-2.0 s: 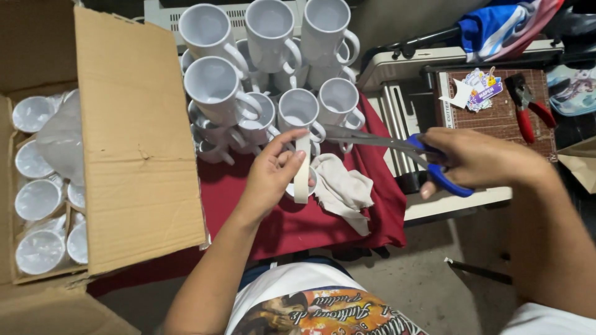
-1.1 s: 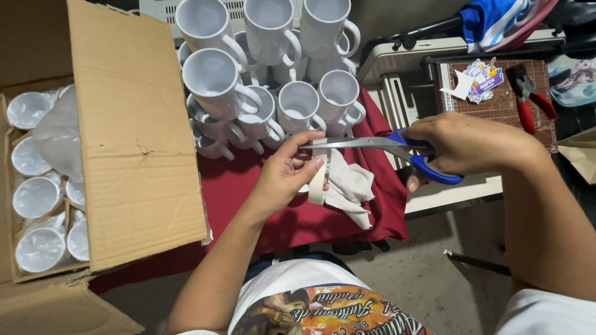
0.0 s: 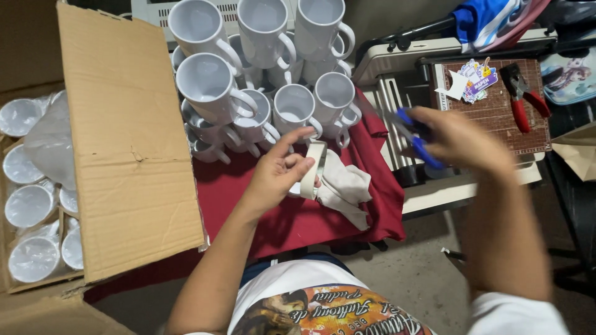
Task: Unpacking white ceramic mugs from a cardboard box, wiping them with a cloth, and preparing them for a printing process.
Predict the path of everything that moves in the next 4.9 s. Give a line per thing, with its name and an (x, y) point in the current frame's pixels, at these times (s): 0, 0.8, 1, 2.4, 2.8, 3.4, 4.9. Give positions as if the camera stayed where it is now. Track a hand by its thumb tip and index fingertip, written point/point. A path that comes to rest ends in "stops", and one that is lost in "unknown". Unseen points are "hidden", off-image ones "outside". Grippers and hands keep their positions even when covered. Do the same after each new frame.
roll of masking tape: (313, 170) (280, 143) (286, 147) (296, 152) (301, 166) (311, 173) (312, 172)
blue-handled scissors: (408, 132) (333, 155) (320, 156) (332, 130) (331, 130) (377, 160) (372, 156)
left hand: (311, 163)/(313, 132) (285, 150)/(270, 115) (291, 152)/(281, 123) (296, 153)/(295, 132) (301, 156)/(305, 142) (309, 163)/(311, 142) (315, 167)/(317, 147)
right hand: (409, 147)/(402, 123) (319, 160)/(329, 154) (309, 165)/(316, 158) (304, 147)/(315, 139) (308, 144)/(322, 132) (389, 205)/(407, 166) (400, 178)/(396, 153)

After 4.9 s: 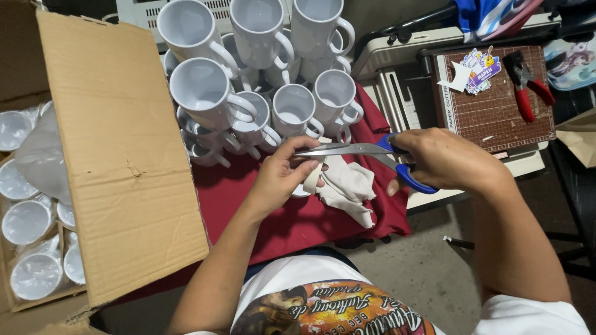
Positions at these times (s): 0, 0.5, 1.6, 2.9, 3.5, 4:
roll of masking tape: (314, 171) (313, 167) (312, 154) (285, 141) (312, 128) (454, 123)
blue-handled scissors: (374, 152) (376, 150) (367, 132) (321, 169) (370, 180) (502, 145)
left hand: (317, 165)/(317, 145) (314, 167)/(314, 137) (315, 162)/(308, 129) (290, 152)/(282, 130) (323, 143)/(317, 121) (457, 146)/(471, 136)
right hand: (403, 174)/(399, 148) (407, 170)/(391, 140) (342, 158)/(349, 133) (308, 180)/(318, 178) (352, 183)/(367, 173) (482, 163)/(505, 155)

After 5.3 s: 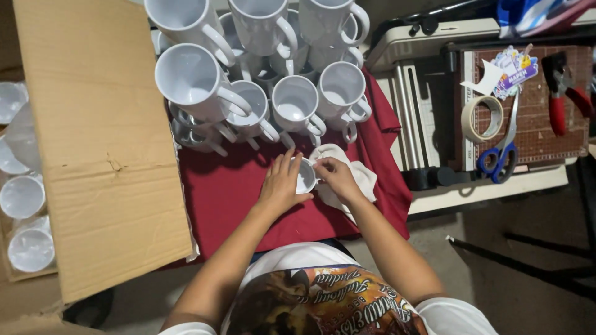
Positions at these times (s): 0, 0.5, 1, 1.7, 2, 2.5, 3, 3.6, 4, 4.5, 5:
white ceramic mug: (301, 177) (298, 172) (309, 179) (324, 71) (322, 53) (327, 47) (327, 47) (327, 47) (327, 47) (327, 47) (330, 59)
white oval transfer paper: hidden hidden hidden outside outside outside outside outside (380, 79) (374, 117) (385, 111)
left hand: (309, 198)/(299, 154) (308, 191)/(291, 150) (319, 201)/(298, 144) (344, 88)/(315, 8) (349, 83)/outside (339, 19)/outside (331, 21)/outside (320, 36)/outside (303, 106)/(315, 83) (312, 99)/(286, 68) (301, 71)/(298, 55)
right hand: (316, 167)/(315, 166) (317, 162)/(317, 161) (354, 154)/(338, 157) (332, 103)/(338, 62) (376, 54)/(376, 33) (338, 3)/outside (338, 3)/outside outside (418, 83)/(414, 40) (388, 115)/(381, 105) (361, 110)/(373, 88)

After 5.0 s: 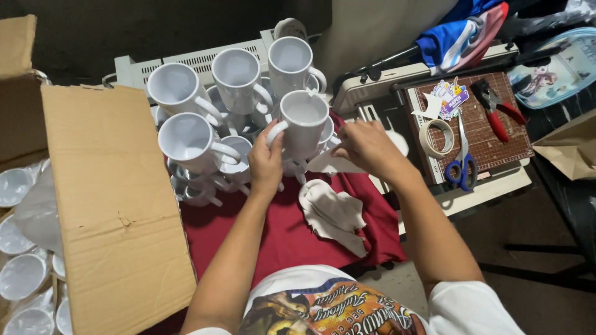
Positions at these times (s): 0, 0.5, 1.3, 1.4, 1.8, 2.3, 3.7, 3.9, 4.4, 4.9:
white ceramic mug: (303, 121) (307, 130) (302, 135) (300, 134) (303, 135) (311, 143) (342, 139) (330, 139) (313, 133) (308, 141)
white oval transfer paper: (356, 154) (364, 138) (330, 139) (318, 141) (310, 146) (317, 155) (347, 153) (341, 153) (321, 148) (308, 158)
left hand: (281, 134)/(276, 121) (290, 145)/(276, 154) (289, 148)/(266, 159) (287, 149)/(263, 159) (289, 155)/(268, 159) (297, 162)/(282, 144) (320, 193)/(277, 127) (335, 194)/(292, 126) (311, 170)/(296, 129) (285, 172)/(306, 144)
right hand: (336, 157)/(342, 138) (323, 149)/(338, 115) (311, 156)/(323, 108) (308, 154)/(329, 112) (308, 158)/(332, 116) (324, 162)/(326, 113) (358, 162)/(332, 118) (349, 164)/(319, 124) (327, 158)/(315, 121) (325, 167)/(311, 131)

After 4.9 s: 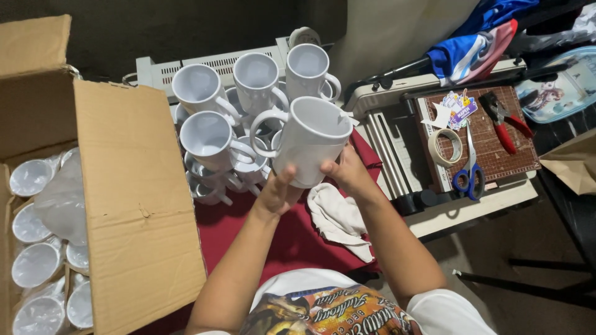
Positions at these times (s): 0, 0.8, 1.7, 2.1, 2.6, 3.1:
white ceramic mug: (312, 140) (311, 147) (306, 151) (294, 149) (296, 151) (292, 137)
white oval transfer paper: (312, 158) (319, 166) (317, 169) (285, 173) (289, 174) (302, 154)
left hand: (289, 170)/(310, 145) (311, 182)/(281, 134) (306, 177)/(284, 131) (265, 174)/(287, 137) (272, 176)/(273, 133) (288, 150)/(265, 127)
right hand: (328, 166)/(315, 133) (342, 185)/(352, 86) (323, 172)/(286, 116) (360, 119)/(354, 96) (345, 132)/(341, 134) (319, 153)/(316, 141)

